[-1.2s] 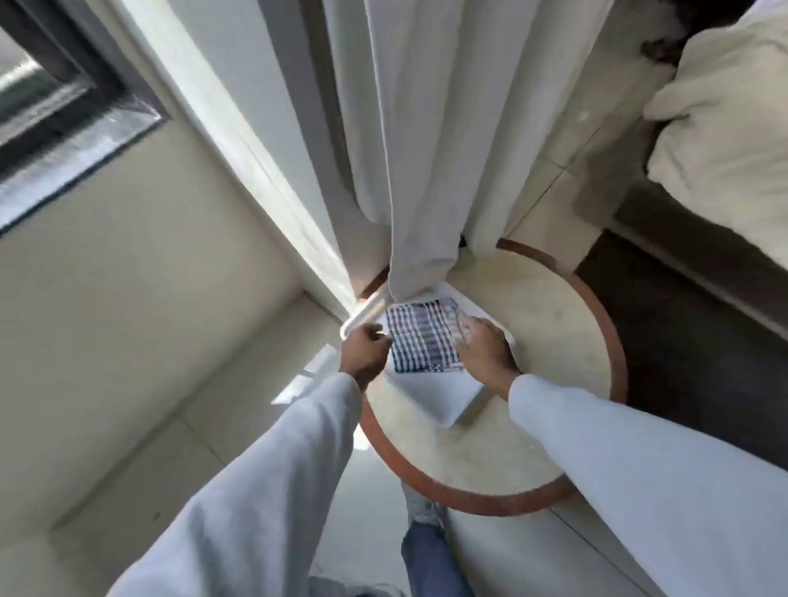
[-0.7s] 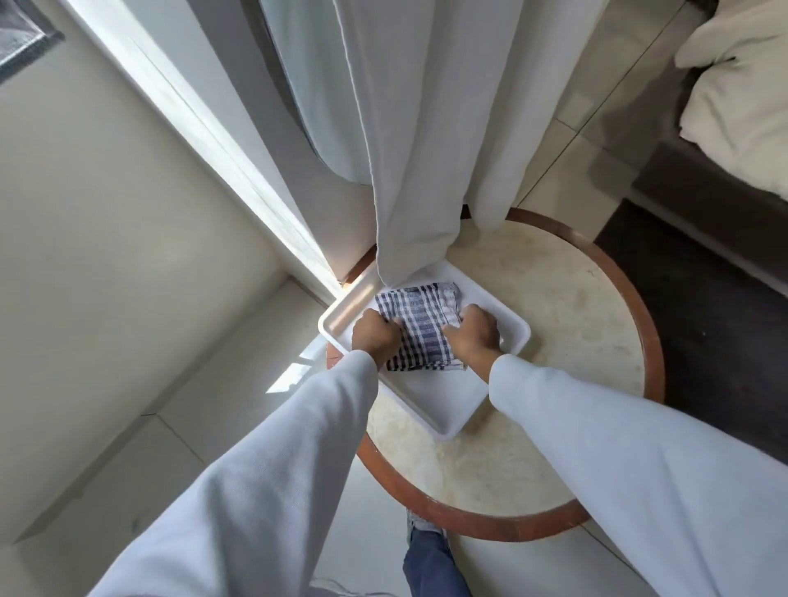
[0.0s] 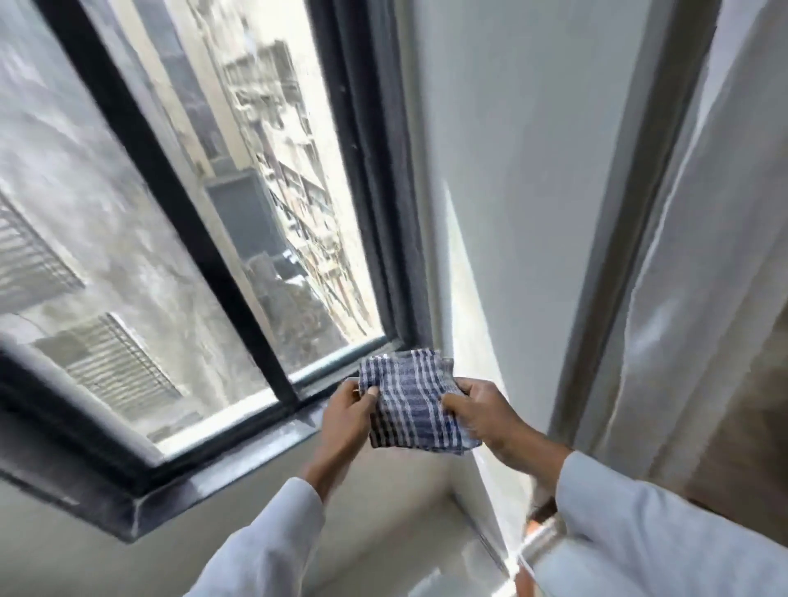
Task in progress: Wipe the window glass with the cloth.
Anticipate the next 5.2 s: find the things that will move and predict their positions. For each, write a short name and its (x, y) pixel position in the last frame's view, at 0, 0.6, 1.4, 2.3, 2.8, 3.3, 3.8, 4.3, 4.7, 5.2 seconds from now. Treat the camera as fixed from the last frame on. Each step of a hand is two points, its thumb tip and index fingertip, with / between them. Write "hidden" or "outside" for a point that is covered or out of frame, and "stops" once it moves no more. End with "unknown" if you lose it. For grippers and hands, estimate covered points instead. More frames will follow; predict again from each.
blue and white checkered cloth: (412, 401) outside outside outside outside (180, 29) outside (206, 71) (236, 71) (149, 30)
left hand: (373, 390)/(381, 390) outside outside outside outside outside outside outside outside outside/(97, 9)
right hand: (440, 404)/(428, 402) outside outside outside outside (139, 62)/outside (196, 14)/outside (173, 102)/(168, 26) (233, 106)/(226, 71) outside

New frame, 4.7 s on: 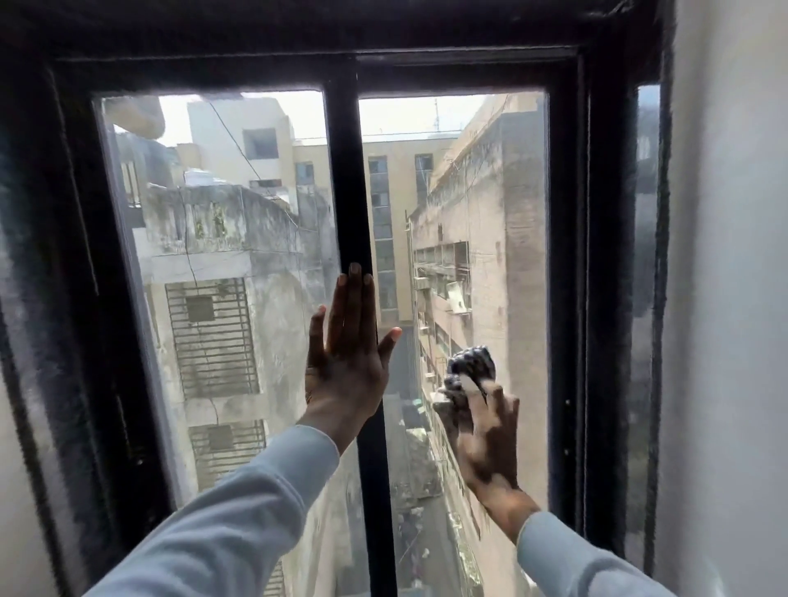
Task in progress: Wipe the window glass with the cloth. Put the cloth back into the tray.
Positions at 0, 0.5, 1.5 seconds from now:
blue and white checkered cloth: (468, 379) (443, 449) hidden
left hand: (392, 328)/(362, 278) (395, 374)/(399, 396) outside
right hand: (456, 407)/(459, 378) (514, 358)/(402, 405) unknown

